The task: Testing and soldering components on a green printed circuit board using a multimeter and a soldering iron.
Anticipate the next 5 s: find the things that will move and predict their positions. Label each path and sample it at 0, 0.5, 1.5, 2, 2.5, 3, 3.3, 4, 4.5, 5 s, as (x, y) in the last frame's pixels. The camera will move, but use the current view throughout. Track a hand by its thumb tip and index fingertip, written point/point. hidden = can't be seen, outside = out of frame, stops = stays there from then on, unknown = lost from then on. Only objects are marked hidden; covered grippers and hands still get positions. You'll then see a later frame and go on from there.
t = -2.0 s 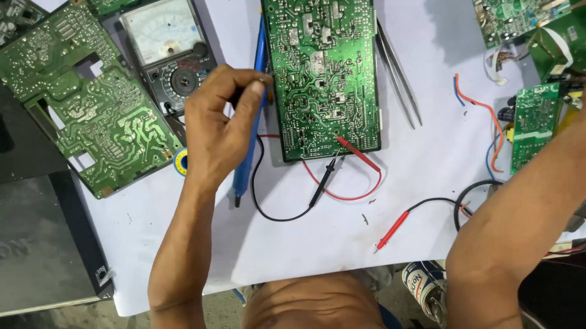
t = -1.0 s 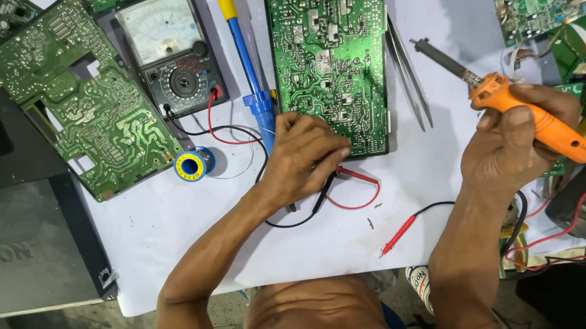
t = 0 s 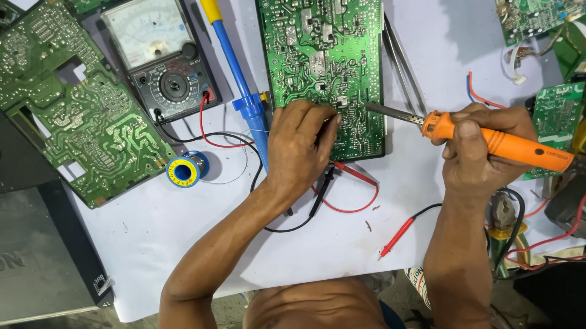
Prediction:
right hand: (472, 120)/(471, 121) (465, 114)/(469, 120) (461, 113)/(466, 118) (467, 114)/(471, 117) (470, 116)/(474, 122) (468, 115)/(471, 120) (468, 113)/(471, 123) (468, 115)/(470, 120) (462, 116)/(465, 118) (473, 116)/(477, 118)

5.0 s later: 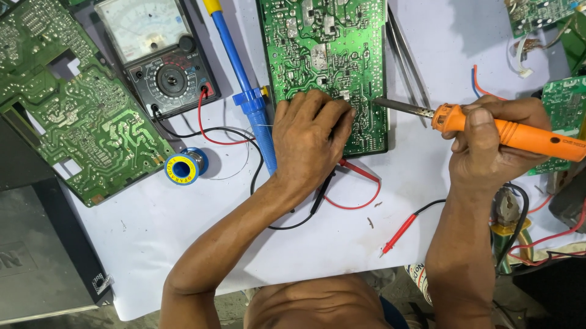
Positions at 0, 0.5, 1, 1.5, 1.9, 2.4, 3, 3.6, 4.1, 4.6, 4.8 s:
left hand: (351, 107)/(345, 109) (353, 106)/(346, 111) (351, 108)/(346, 109) (344, 112)/(343, 106) (349, 121)/(345, 118) (353, 128)/(347, 124) stops
right hand: (481, 111)/(485, 113) (474, 108)/(478, 112) (484, 110)/(488, 111) (482, 111)/(484, 110) (491, 114)/(494, 121) (478, 113)/(480, 122) stops

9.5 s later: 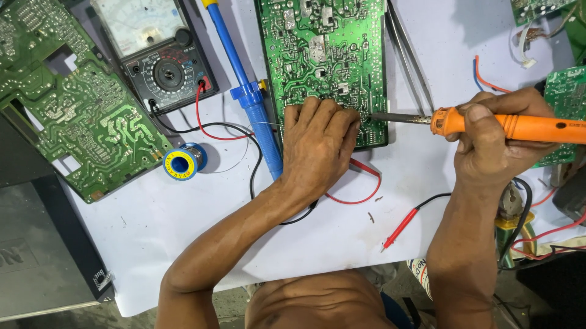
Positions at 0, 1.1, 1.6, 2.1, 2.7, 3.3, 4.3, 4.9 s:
right hand: (478, 106)/(483, 116) (478, 106)/(483, 117) (479, 108)/(485, 119) (481, 107)/(485, 119) (475, 110)/(484, 121) (475, 115)/(488, 126) (485, 108)/(489, 128) (488, 106)/(496, 117)

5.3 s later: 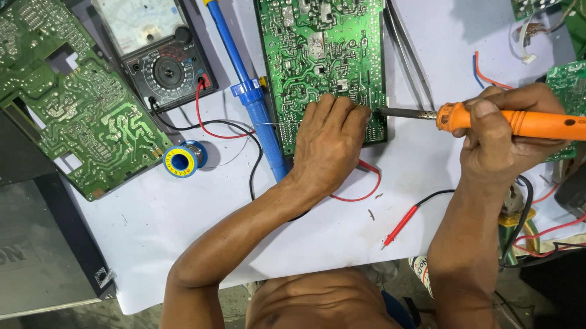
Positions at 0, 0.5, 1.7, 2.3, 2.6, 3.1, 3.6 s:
orange soldering iron: (464, 118) (473, 113) (442, 120) (447, 125) (430, 121) (427, 120) (426, 121)
thin solder wire strand: (268, 123) (261, 114) (243, 121) stops
left hand: (354, 111)/(363, 112) (334, 106)/(340, 90) (329, 114)/(322, 115) (325, 111)/(321, 113) stops
right hand: (484, 101)/(490, 112) (498, 105)/(492, 105) (456, 112)/(459, 110) (463, 119)/(458, 117) (444, 114)/(446, 111) (439, 113)/(444, 111) (439, 114)/(442, 111)

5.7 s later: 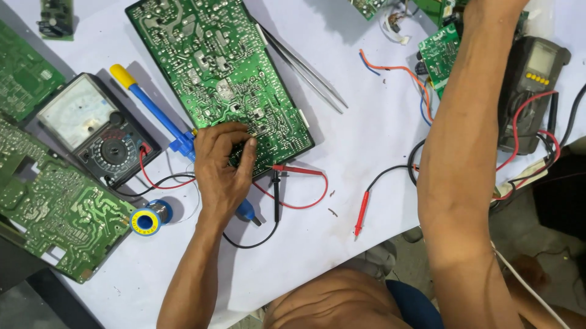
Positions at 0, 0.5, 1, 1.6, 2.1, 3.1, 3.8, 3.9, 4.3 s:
red multimeter probe: (298, 170) (298, 170) (298, 170) (270, 173) (283, 154) (313, 111) (290, 100) (294, 84) (309, 63)
black multimeter probe: (277, 194) (277, 194) (277, 194) (277, 194) (277, 194) (277, 194) (280, 186) (281, 185) (198, 174)
thin solder wire strand: (192, 208) (190, 218) hidden hidden hidden (180, 226) (188, 160) stops
left hand: (252, 137)/(252, 139) (257, 138)/(256, 141) (251, 137)/(247, 138) (239, 130)/(236, 136) (221, 128)/(219, 135) (216, 130)/(214, 128) (266, 198)/(280, 195) (271, 195)/(281, 194) (211, 167)/(228, 142)

